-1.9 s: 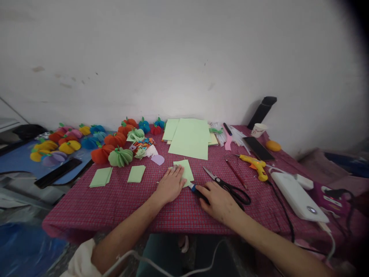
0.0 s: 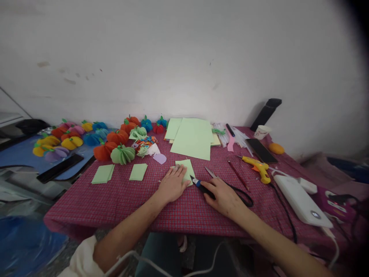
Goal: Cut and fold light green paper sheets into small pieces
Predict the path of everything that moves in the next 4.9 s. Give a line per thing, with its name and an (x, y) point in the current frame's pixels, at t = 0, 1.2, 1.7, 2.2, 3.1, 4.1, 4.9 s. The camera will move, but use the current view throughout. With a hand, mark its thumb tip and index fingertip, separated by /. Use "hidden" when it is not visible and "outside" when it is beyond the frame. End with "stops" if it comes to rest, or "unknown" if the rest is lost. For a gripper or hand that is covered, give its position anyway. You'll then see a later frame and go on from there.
blue and black utility knife: (206, 191) (204, 187) (204, 185) (200, 182) (199, 179) (206, 176) (211, 170)
right hand: (207, 193)/(200, 183) (201, 188)/(196, 179) (203, 187)/(198, 178) (199, 184)/(195, 176) (198, 181)/(195, 173) (206, 179)/(202, 170) (209, 170)/(210, 165)

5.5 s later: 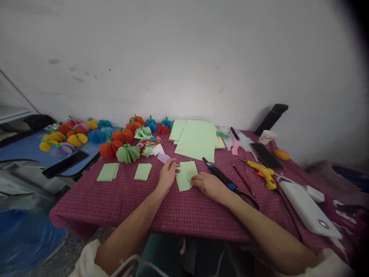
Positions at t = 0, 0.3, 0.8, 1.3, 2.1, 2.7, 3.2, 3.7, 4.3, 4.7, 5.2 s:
small light green paper sheet: (186, 175) (187, 174) (190, 172) (187, 167) (193, 178) (195, 179) (194, 179) stops
left hand: (175, 163)/(177, 160) (177, 163)/(179, 161) (174, 160)/(176, 162) (184, 166)/(185, 166) (190, 174)/(193, 172) (187, 174)/(192, 174) (187, 174)/(191, 170) (192, 175)/(190, 183) (192, 175)/(188, 185) stops
right hand: (194, 185)/(192, 187) (196, 183)/(194, 186) (203, 171)/(198, 173) (201, 177)/(197, 174) (200, 174)/(196, 173) (203, 175)/(197, 174) (208, 179)/(196, 178) (204, 180)/(195, 180) (203, 181)/(195, 181) (202, 171)/(203, 181) (201, 175)/(206, 185)

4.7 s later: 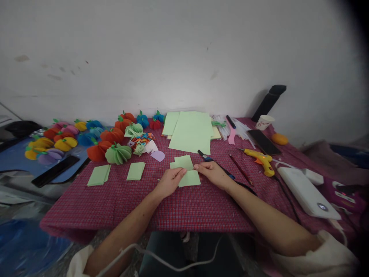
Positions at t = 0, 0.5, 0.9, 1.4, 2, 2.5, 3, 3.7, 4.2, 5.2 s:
left hand: (186, 171)/(183, 181) (186, 172)/(182, 181) (187, 172)/(182, 182) (188, 173)/(182, 182) (188, 173)/(184, 182) (189, 173)/(187, 181) (181, 167)/(186, 164) (183, 170)/(185, 169) (189, 174)/(189, 179) (187, 172)/(183, 179)
right hand: (196, 166)/(198, 177) (196, 170)/(201, 180) stops

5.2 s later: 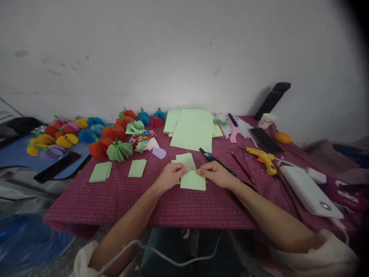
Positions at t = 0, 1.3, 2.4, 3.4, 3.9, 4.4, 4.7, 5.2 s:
small light green paper sheet: (193, 180) (189, 165) (189, 160) (189, 165) (188, 165) (190, 167) stops
left hand: (189, 169)/(184, 177) (189, 166)/(188, 167) (194, 172)/(194, 173) (195, 173)/(195, 172) (195, 173)/(195, 174) (198, 175)/(196, 176) (198, 175)/(197, 175) (198, 176)/(197, 174)
right hand: (198, 172)/(207, 180) (197, 170)/(197, 177) (198, 167)/(199, 172) (194, 169)/(194, 172) (199, 164)/(199, 169) (197, 166)/(195, 170) (198, 165)/(195, 171) (200, 165)/(198, 168)

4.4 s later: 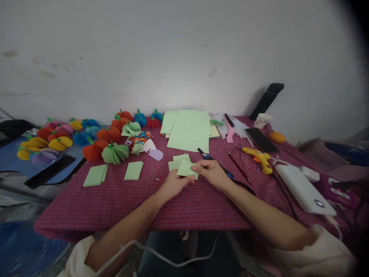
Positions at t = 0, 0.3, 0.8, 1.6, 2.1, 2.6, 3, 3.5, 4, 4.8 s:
small light green paper sheet: (187, 168) (188, 168) (188, 169) (192, 176) (190, 180) (185, 176) (182, 173) (188, 184) (183, 181) (189, 184)
left hand: (195, 177)/(194, 178) (195, 176)/(194, 176) (195, 177)/(194, 175) (191, 170)/(191, 171) (189, 170)/(189, 174) (183, 165)/(183, 171) (179, 163)/(180, 167) (188, 173)/(189, 177) (185, 172)/(181, 179) (189, 175)/(186, 182)
right hand: (194, 168)/(191, 172) (195, 166)/(192, 173) (196, 166)/(195, 169) (195, 168)/(196, 175) (192, 173)/(194, 179) (195, 170)/(199, 178) (199, 165)/(197, 171) (195, 174)/(198, 180) (199, 170)/(200, 175) (193, 173)/(192, 176)

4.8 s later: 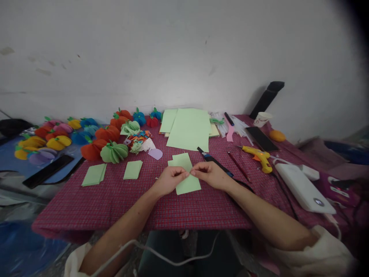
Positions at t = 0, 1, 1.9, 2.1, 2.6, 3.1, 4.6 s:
small light green paper sheet: (188, 183) (195, 186) (190, 178) (191, 178) (151, 163) (133, 167) (134, 168)
left hand: (189, 174)/(186, 182) (190, 177)/(187, 185) (185, 171)/(183, 178) (184, 170)/(182, 177) (144, 164)/(145, 164) (127, 169)/(124, 165) (168, 151)/(169, 158)
right hand: (193, 172)/(192, 175) (194, 174)/(195, 178) (197, 173)/(198, 178) (197, 173)/(201, 178) (198, 175)/(197, 176) (197, 179)/(196, 180) (196, 163)/(193, 164)

